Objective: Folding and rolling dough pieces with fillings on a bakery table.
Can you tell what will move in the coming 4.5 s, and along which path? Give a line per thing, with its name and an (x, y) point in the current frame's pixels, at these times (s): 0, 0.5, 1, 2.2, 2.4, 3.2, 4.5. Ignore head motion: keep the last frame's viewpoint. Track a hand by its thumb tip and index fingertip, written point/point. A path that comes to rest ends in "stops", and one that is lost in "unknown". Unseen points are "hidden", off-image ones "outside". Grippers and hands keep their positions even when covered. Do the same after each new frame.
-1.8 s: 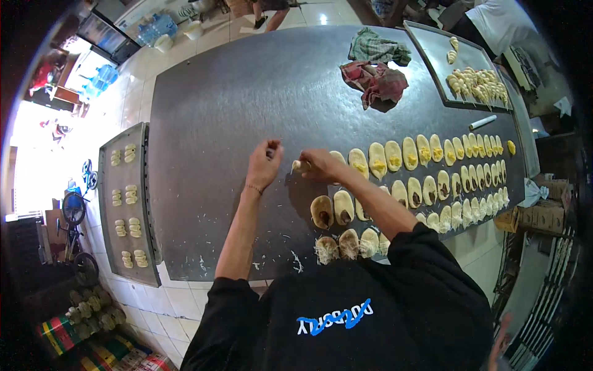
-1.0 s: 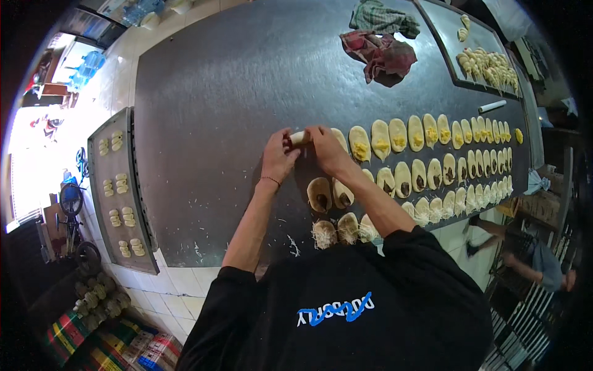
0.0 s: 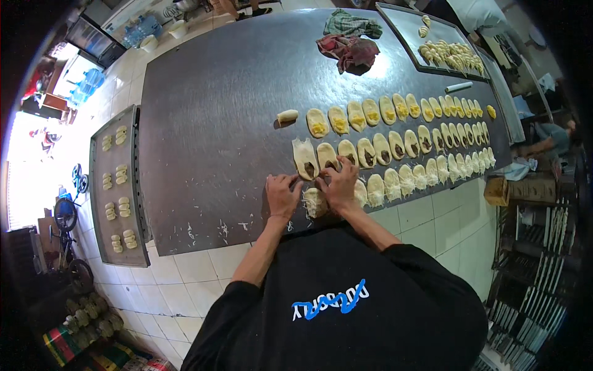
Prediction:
dough piece with yellow filling: (287, 116) (287, 116) (287, 116) (287, 116) (287, 116) (287, 126) (288, 136)
dough piece with chocolate filling: (306, 160) (306, 155) (306, 157) (295, 162) (295, 167) (289, 135) (290, 145)
left hand: (299, 182)/(297, 177) (305, 177)/(305, 171) (292, 161)/(285, 162) (291, 171)/(289, 144) (292, 177)/(289, 150) (287, 140)/(286, 123) (301, 174)/(277, 152)
right hand: (321, 175)/(324, 168) (318, 175)/(319, 169) (317, 158)/(320, 156) (298, 168)/(291, 143) (305, 174)/(300, 146) (297, 138)/(289, 122) (317, 169)/(330, 141)

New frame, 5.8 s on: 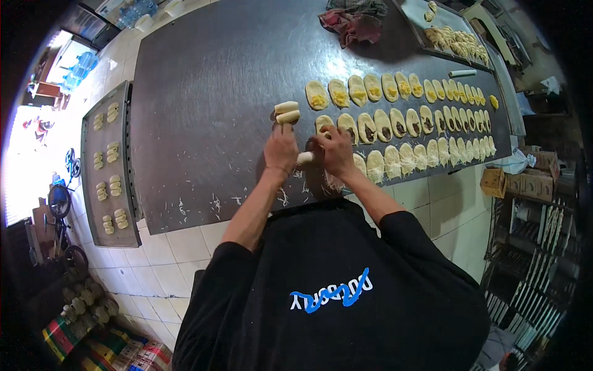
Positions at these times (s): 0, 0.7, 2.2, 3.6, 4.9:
dough piece with yellow filling: (286, 108) (286, 108) (271, 124) (238, 145) (238, 145)
dough piece with chocolate filling: (288, 117) (288, 117) (272, 132) (236, 154) (236, 154)
dough piece with shredded cheese: (306, 159) (299, 158) (273, 139) (233, 163) (233, 163)
left hand: (294, 136)/(290, 136) (297, 169)/(293, 139) (264, 133)/(248, 136) (307, 96)/(283, 75) (310, 112)/(312, 103)
right hand: (316, 152)/(315, 145) (304, 170)/(296, 151) (281, 124)/(277, 118) (317, 88)/(330, 70) (324, 108)/(321, 102)

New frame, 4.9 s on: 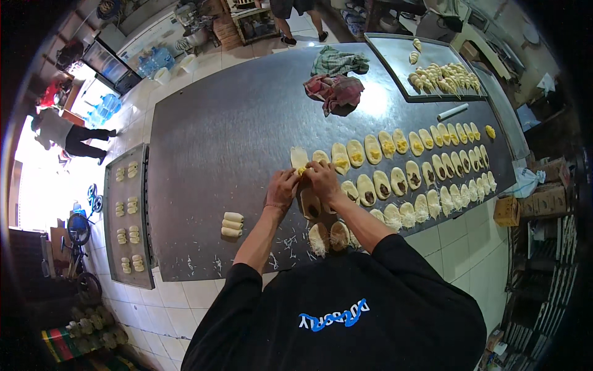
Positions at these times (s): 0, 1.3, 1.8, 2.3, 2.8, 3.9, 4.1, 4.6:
left hand: (296, 182)/(297, 173) (293, 152)/(292, 151) (268, 149)/(266, 148) (290, 178)/(284, 169) (302, 199)/(271, 172) (304, 212)/(304, 208) (308, 219)/(308, 214) (298, 200)/(293, 196)
right hand: (308, 178)/(305, 172) (306, 161)/(306, 156) (302, 164)/(294, 155) (300, 174)/(302, 166) (315, 187)/(327, 156) (319, 213)/(319, 207) (321, 215)/(321, 211) (320, 194)/(321, 190)

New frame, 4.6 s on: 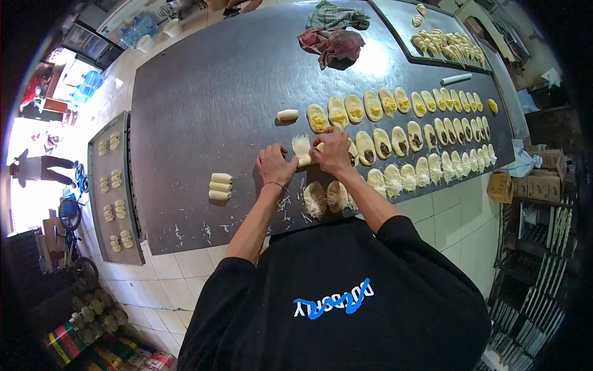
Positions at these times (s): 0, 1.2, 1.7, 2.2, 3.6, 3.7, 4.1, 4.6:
dough piece with yellow filling: (287, 115) (287, 115) (287, 115) (288, 123) (290, 140) stops
dough piece with chocolate filling: (303, 154) (289, 158) (291, 145) (289, 131) (293, 149) stops
dough piece with shredded cheese: (315, 199) (315, 199) (315, 199) (315, 199) (312, 183) (314, 186) (312, 183) (306, 175)
left hand: (291, 157)/(286, 153) (287, 163)/(285, 135) (286, 155)/(278, 127) (287, 140)/(286, 122) (313, 197)/(306, 195) (310, 189)/(300, 187) (313, 182)/(309, 177) (299, 158)/(296, 148)
right hand: (316, 151)/(317, 147) (296, 165)/(289, 145) (302, 153)/(301, 132) (298, 137)/(293, 120) (318, 195)/(319, 190) (318, 183)/(321, 180) (322, 183)/(318, 178) (314, 171)/(309, 159)

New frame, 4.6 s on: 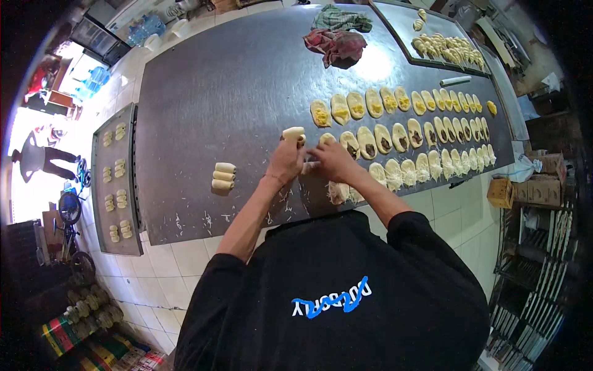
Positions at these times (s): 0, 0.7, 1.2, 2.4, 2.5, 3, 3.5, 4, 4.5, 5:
dough piece with yellow filling: (293, 133) (293, 133) (294, 133) (249, 124) stops
dough piece with chocolate filling: (300, 139) (300, 139) (296, 143) (248, 132) stops
dough piece with shredded cheese: (309, 168) (308, 181) (299, 153) (248, 141) stops
dough piece with yellow filling: (321, 113) (321, 113) (321, 113) (321, 113) (321, 113) (321, 113) (318, 107) (318, 113) (311, 98) (304, 111)
left hand: (301, 151)/(299, 142) (302, 191)/(294, 163) (296, 172)/(281, 163) (256, 108)/(250, 101) (295, 105)/(285, 93) (303, 100)/(294, 88) (318, 126)/(318, 122) (311, 122)/(304, 120) (282, 77)/(279, 76) (306, 117)/(301, 98)
right hand: (316, 165)/(311, 153) (321, 186)/(316, 165) (310, 141)/(306, 125) (326, 91)/(326, 91) (328, 96)/(336, 89) (323, 91)/(328, 84) (328, 128)/(325, 123) (326, 118)/(327, 113) (315, 101)/(317, 97) (308, 126)/(303, 107)

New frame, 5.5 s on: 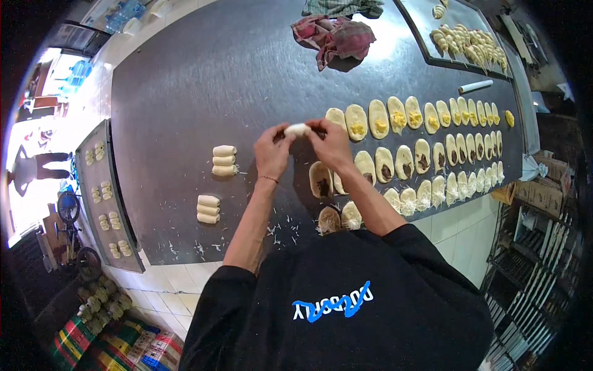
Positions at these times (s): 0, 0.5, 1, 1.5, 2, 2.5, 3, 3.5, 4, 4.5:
dough piece with yellow filling: (296, 131) (297, 125) (297, 125) (297, 125) (297, 125) (297, 125) (297, 125) (297, 125) (298, 132) (301, 144)
dough piece with chocolate filling: (321, 180) (319, 177) (319, 175) (319, 168) (318, 169) (317, 159) (303, 166) (306, 170) (300, 142) (303, 154)
left hand: (295, 137)/(286, 126) (310, 153)/(269, 126) (311, 190)/(308, 186) (319, 185)/(319, 181) (305, 169)/(297, 170) (307, 147)/(304, 150) (305, 163)/(297, 132) (301, 176)/(293, 144) (294, 149)/(296, 126) (322, 197)/(291, 162)
right hand: (307, 134)/(307, 126) (325, 147)/(358, 112) (332, 192)/(337, 187) (329, 183)/(331, 178) (329, 164)/(334, 161) (329, 156)/(323, 151) (310, 170)/(304, 152) (317, 171)/(317, 152) (308, 148)/(304, 125) (336, 188)/(359, 158)

